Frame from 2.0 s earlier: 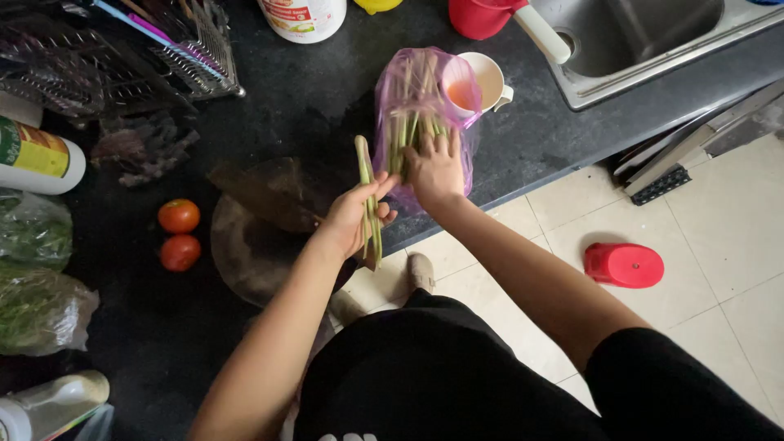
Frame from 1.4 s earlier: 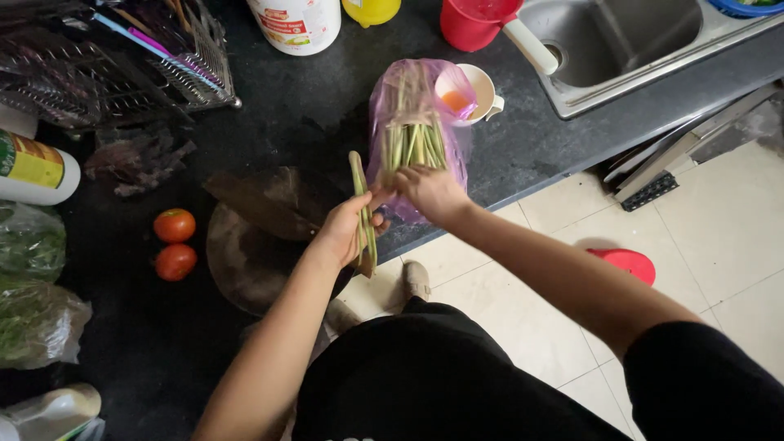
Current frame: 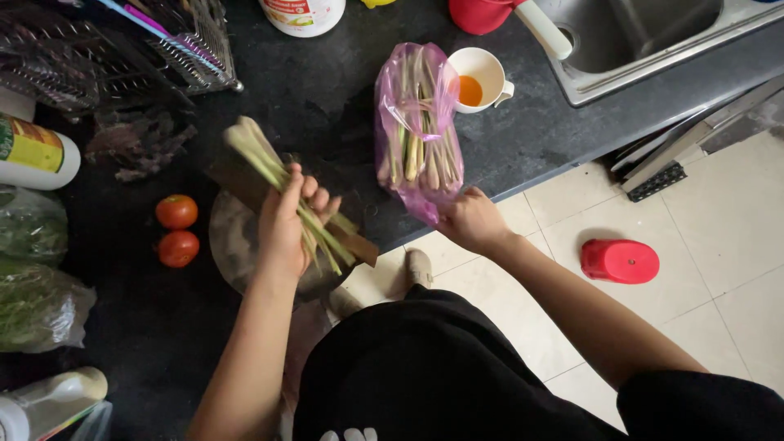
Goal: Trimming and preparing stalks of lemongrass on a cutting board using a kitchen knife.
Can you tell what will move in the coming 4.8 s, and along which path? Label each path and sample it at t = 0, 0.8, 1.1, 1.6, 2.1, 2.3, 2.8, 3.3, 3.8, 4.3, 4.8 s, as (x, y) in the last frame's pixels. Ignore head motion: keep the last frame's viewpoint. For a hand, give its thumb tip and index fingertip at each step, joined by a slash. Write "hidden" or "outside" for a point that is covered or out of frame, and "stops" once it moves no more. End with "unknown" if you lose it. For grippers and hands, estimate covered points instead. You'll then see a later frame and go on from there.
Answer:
pink plastic bag of lemongrass: (419, 129) (417, 119) (412, 125) (415, 124) (410, 125) (408, 139) (413, 141) (408, 128) (402, 116) stops
small bunch of lemongrass stalks: (288, 194) (350, 195) (366, 200) (353, 198) (365, 201) (376, 204) (367, 211) (396, 238) (261, 238) (247, 253) (266, 236)
left hand: (297, 174)/(299, 172) (361, 177)/(371, 174) (380, 188)/(389, 183) (366, 182)/(378, 173) (376, 185)/(390, 177) (388, 186)/(411, 184) (380, 194)/(382, 197) (400, 215)/(406, 218) (274, 230)/(273, 225) (266, 269)/(237, 249) (283, 248)/(260, 223)
right hand: (433, 222)/(442, 218) (397, 187)/(407, 174) (388, 184)/(412, 168) (400, 189)/(415, 152) (420, 192)/(424, 189) (409, 228)/(411, 225) (425, 232)/(417, 216) (414, 201)/(416, 190) (406, 168)/(406, 160) (397, 156)/(402, 161) (390, 171)/(394, 133)

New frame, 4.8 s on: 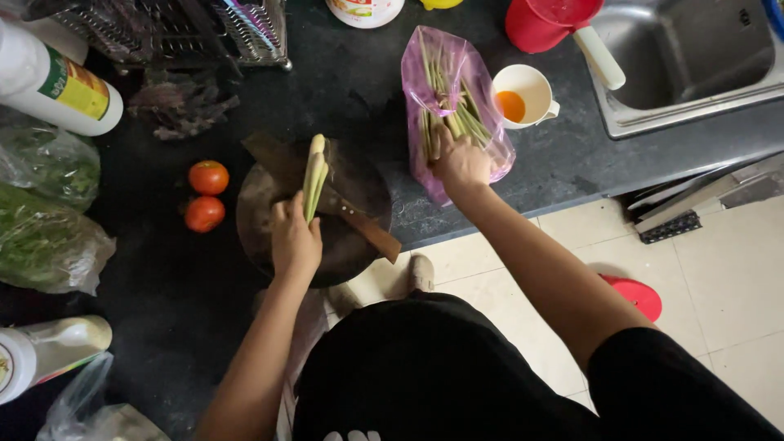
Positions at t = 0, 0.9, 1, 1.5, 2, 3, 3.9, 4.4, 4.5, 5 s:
pink plastic bag of lemongrass: (454, 110) (469, 115) (469, 115) (469, 115) (469, 115) (469, 115) (466, 120) (467, 122) (474, 121) (484, 116)
small bunch of lemongrass stalks: (307, 202) (330, 193) stops
large bunch of lemongrass stalks: hidden (487, 171) (501, 184) (425, 199) (408, 208) (487, 222) (362, 186) (370, 197) (373, 196) (387, 200)
left hand: (317, 219)/(299, 190) (413, 217)/(417, 183) (443, 211)/(453, 168) (436, 186)/(444, 173) (421, 200)/(427, 191) (491, 207)/(518, 170) (374, 158)/(373, 134) (394, 175)/(392, 163) (398, 178)/(392, 180) (413, 179)/(409, 170)
right hand: (432, 161)/(443, 124) (514, 206)/(511, 199) (535, 214)/(530, 201) (500, 161)/(493, 148) (479, 153)/(472, 132) (537, 227)/(536, 204) (501, 196)/(517, 180) (494, 195)/(518, 185) (516, 183)/(525, 185) (507, 176)/(513, 174)

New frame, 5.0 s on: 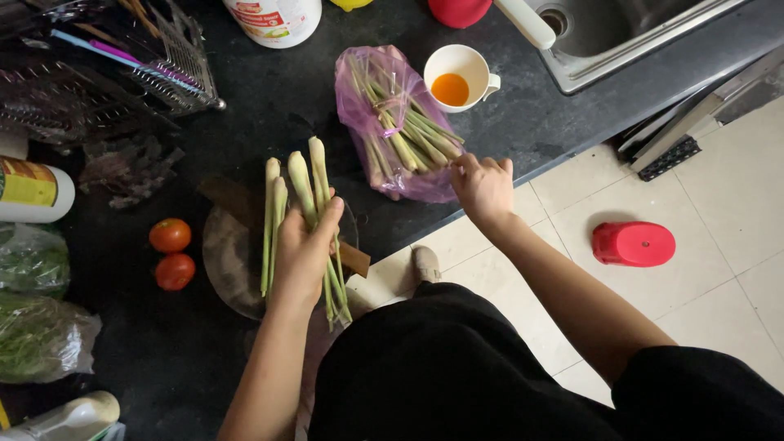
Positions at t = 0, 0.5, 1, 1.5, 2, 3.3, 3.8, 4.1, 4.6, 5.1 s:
large kitchen knife with wooden handle: (287, 225) (287, 225) (287, 225) (287, 225) (287, 225) (287, 225) (287, 225) (287, 225) (287, 225) (305, 244)
large bunch of lemongrass stalks: (321, 230) (331, 236) (388, 190) (351, 228) (343, 230) (347, 228) (375, 215) (359, 241) (237, 272) (262, 260)
left hand: (339, 204)/(337, 195) (350, 213)/(352, 206) (409, 193)/(410, 170) (371, 206)/(369, 202) (363, 215)/(362, 210) (374, 213)/(361, 197) (401, 206)/(397, 187) (380, 233)/(378, 217) (262, 259)/(225, 244) (279, 268)/(250, 253)
right hand: (452, 168)/(458, 165) (456, 158)/(465, 159) (497, 150)/(509, 143) (452, 152)/(447, 144) (458, 154)/(474, 146) (449, 146)/(455, 144) (506, 150)/(512, 166) (400, 183)/(406, 192) (319, 259)/(308, 229) (328, 272)/(332, 239)

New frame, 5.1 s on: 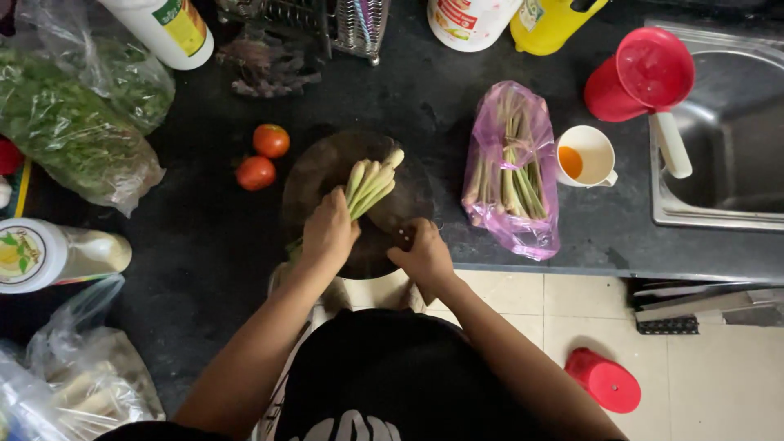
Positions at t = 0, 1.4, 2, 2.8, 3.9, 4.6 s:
large kitchen knife with wooden handle: (387, 214) (404, 192) (405, 193) (429, 184) (403, 188) (439, 189)
large bunch of lemongrass stalks: (348, 206) (304, 194) stops
left hand: (353, 220)/(340, 193) (318, 192)/(305, 162) (308, 177)/(300, 166) (381, 211)/(377, 209) (373, 218)/(374, 213) (373, 227)/(365, 225)
right hand: (393, 251)/(412, 225) (406, 213)/(410, 196) (413, 231)/(421, 217) (433, 226)/(442, 222) (416, 221)/(426, 209) (438, 203)/(450, 196)

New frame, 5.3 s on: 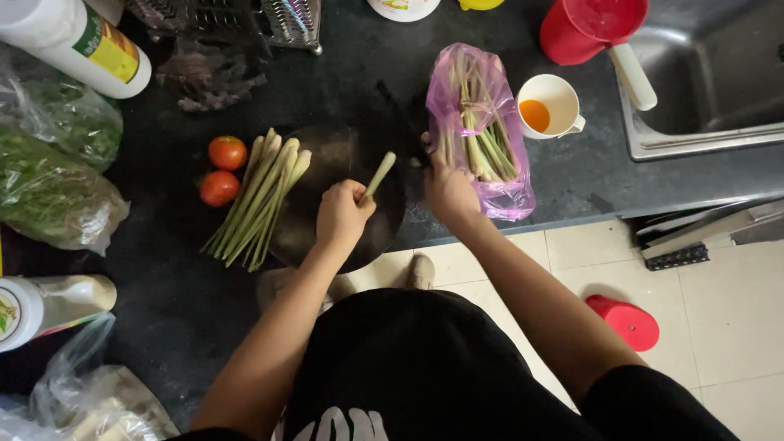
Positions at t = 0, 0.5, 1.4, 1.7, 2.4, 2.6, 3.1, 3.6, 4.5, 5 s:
large kitchen knife with wooden handle: (414, 135) (420, 161) (427, 150) (426, 167) (381, 161) (368, 153) (371, 169) (366, 161) (373, 163) (364, 168)
single lemongrass stalk: (360, 201) (370, 190) (321, 202) (255, 212) (308, 232) stops
lemongrass outer leaf strip: hidden (397, 160) (408, 146) stops
left hand: (371, 198)/(364, 195) (376, 182)/(380, 185) (324, 196)/(332, 202) (281, 222)/(258, 220) (320, 230)/(318, 222) stops
right hand: (428, 171)/(436, 157) (401, 180)/(412, 171) (412, 179)/(422, 173) (408, 195)/(420, 191) (397, 198)/(402, 183) (389, 195)/(394, 178) (390, 200)/(395, 184) (387, 192)/(394, 187) (388, 194)/(393, 186) (385, 199)/(392, 185)

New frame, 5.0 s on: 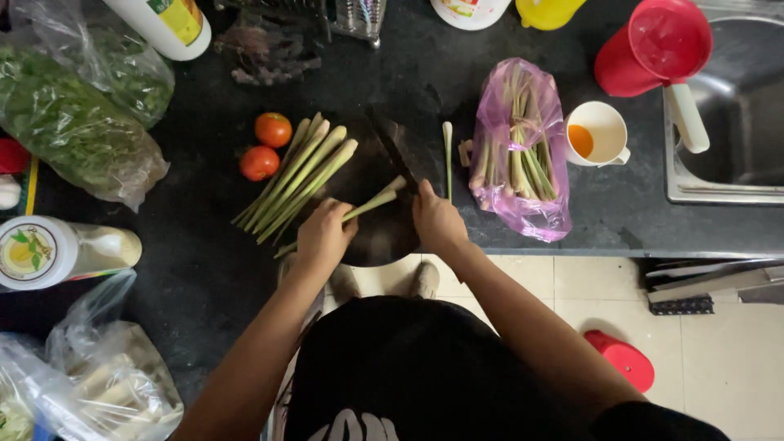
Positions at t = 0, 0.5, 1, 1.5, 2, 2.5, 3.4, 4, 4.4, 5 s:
large kitchen knife with wooden handle: (401, 165) (409, 168) (423, 120) (403, 178) (441, 175) (428, 180) (440, 166) (421, 154) (414, 159) (444, 152)
single lemongrass stalk: (342, 218) (352, 214) (308, 209) (180, 242) (186, 249) (195, 241) stops
single lemongrass stalk: (358, 209) (362, 198) (308, 201) (178, 234) (189, 227) stops
single lemongrass stalk: hidden hidden hidden hidden (301, 183) (303, 186) (331, 187) (358, 206) (359, 209) (383, 205)
left hand: (354, 220)/(349, 209) (365, 223)/(356, 210) (316, 218)/(312, 210) (188, 239)/(173, 217) (223, 211)/(215, 201) (299, 196)/(292, 188) (323, 196)/(315, 187) (355, 214)/(351, 208) (352, 219)/(348, 213) (389, 222)/(382, 216)
right hand: (417, 199)/(425, 186) (393, 187)/(400, 184) (409, 148)/(423, 134) (397, 203)/(401, 193) (440, 198)/(445, 194) (429, 206)/(434, 198) (436, 200)/(442, 193) (423, 191)/(433, 185) (422, 194)/(430, 181) (416, 177)/(431, 167)

